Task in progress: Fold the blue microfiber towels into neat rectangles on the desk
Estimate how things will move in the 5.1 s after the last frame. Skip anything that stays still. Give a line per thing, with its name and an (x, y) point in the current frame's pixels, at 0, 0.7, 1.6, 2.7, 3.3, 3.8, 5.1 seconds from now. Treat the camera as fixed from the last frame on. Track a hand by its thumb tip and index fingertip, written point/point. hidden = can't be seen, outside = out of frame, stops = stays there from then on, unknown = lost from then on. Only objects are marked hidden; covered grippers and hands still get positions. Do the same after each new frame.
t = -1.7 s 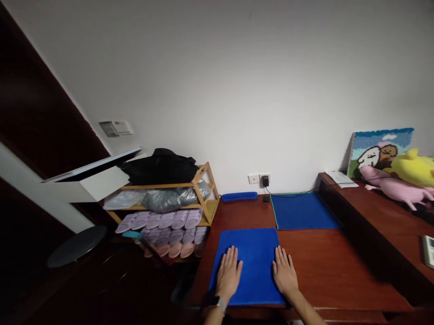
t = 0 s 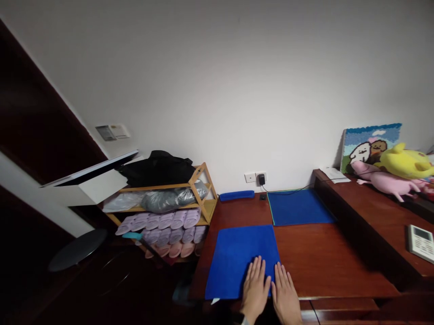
left hand: (266, 278)/(264, 259) (226, 282)/(219, 267) (249, 255)/(245, 243) (227, 256)/(222, 245) (249, 239)/(246, 228) (229, 239)/(225, 230) (231, 241)/(226, 231)
right hand: (272, 283)/(273, 267) (272, 276)/(273, 260) (268, 257)/(270, 245) (265, 237)/(268, 228) stops

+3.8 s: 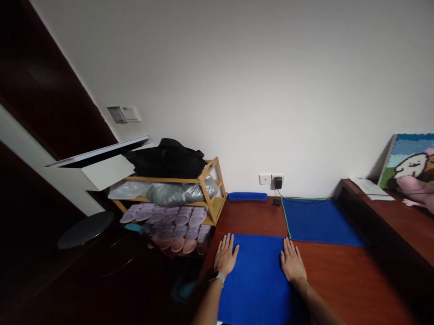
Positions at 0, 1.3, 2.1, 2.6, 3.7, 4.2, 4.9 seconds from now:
blue microfiber towel: (258, 275) (258, 275) (258, 275) (258, 275) (258, 275) (258, 275) outside
blue towel stack with green edge: (319, 221) (319, 221) (319, 221) (319, 221) (325, 239) (329, 249) (329, 249)
left hand: (238, 246)/(233, 234) (239, 248)/(234, 235) (279, 265)/(276, 248) (233, 274)/(229, 257) (216, 275)/(214, 259) outside/(211, 304) (186, 310)/(194, 295)
right hand: (281, 252)/(284, 240) (282, 251)/(285, 239) (283, 258)/(285, 245) (282, 258)/(285, 245) (282, 265)/(284, 251) outside/(268, 324) outside/(323, 303)

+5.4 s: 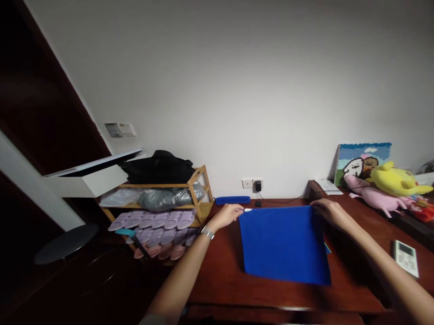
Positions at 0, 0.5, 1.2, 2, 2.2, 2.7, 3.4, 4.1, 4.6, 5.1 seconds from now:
blue microfiber towel: (283, 244) (287, 208) (288, 231) (292, 216) stops
blue microfiber towel: (233, 200) (233, 200) (233, 200) (233, 200) (233, 200) (232, 201) (240, 235) (238, 274) (241, 300) (258, 277)
left hand: (244, 211)/(244, 212) (263, 223)/(265, 224) (246, 256)/(250, 248) (214, 251)/(214, 242) (214, 252)/(215, 241) (212, 256)/(214, 244) (211, 254)/(214, 243) (242, 297)/(243, 289) (192, 272)/(192, 262) (132, 276)/(134, 269)
right hand: (314, 206)/(309, 206) (324, 218)/(319, 217) (292, 235)/(290, 231) (282, 219)/(282, 212) (282, 216)/(282, 211) (244, 210)/(242, 203) (244, 261)/(236, 256) (240, 298)/(238, 298) (286, 260)/(284, 253) unknown

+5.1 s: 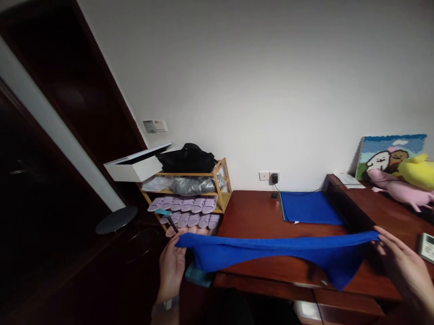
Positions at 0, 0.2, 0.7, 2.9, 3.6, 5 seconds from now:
blue microfiber towel: (278, 251) (276, 257) (291, 280) (284, 256) (281, 250) (278, 250)
left hand: (180, 237)/(180, 232) (195, 237)/(196, 233) (289, 241)/(285, 243) (207, 214)/(206, 216) (233, 244)/(232, 234) (235, 226)/(233, 219)

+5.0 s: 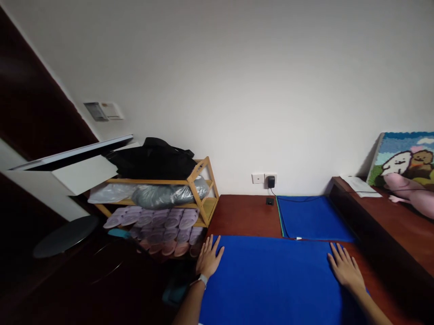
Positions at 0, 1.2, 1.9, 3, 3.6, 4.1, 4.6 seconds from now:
left hand: (222, 248)/(219, 236) (223, 248)/(220, 236) (222, 247)/(219, 236) (222, 247)/(219, 235) (222, 247)/(219, 236) (219, 246)/(218, 235) (225, 281)/(223, 263)
right hand: (330, 258)/(332, 245) (313, 258)/(314, 245) (336, 258)/(337, 248) (339, 257)/(337, 246) (296, 260)/(295, 246) (309, 260)/(311, 245) (263, 278)/(266, 259)

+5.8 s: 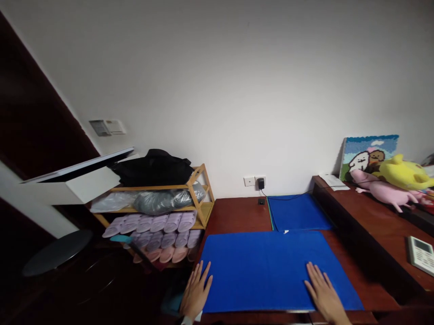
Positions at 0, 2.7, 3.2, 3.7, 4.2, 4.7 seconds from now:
blue microfiber towel: (270, 269) (267, 273) (270, 272) (259, 271) (244, 276) (231, 279)
left hand: (210, 277)/(209, 262) (342, 314)/(340, 314) (346, 296)/(351, 298) (311, 303)/(309, 285) (227, 304)/(228, 303) (189, 316)/(194, 317)
right hand: (306, 284)/(305, 267) (320, 242)/(319, 233) (323, 239)/(319, 235) (314, 230)/(310, 230) (243, 223)/(239, 221) (211, 241)/(207, 243)

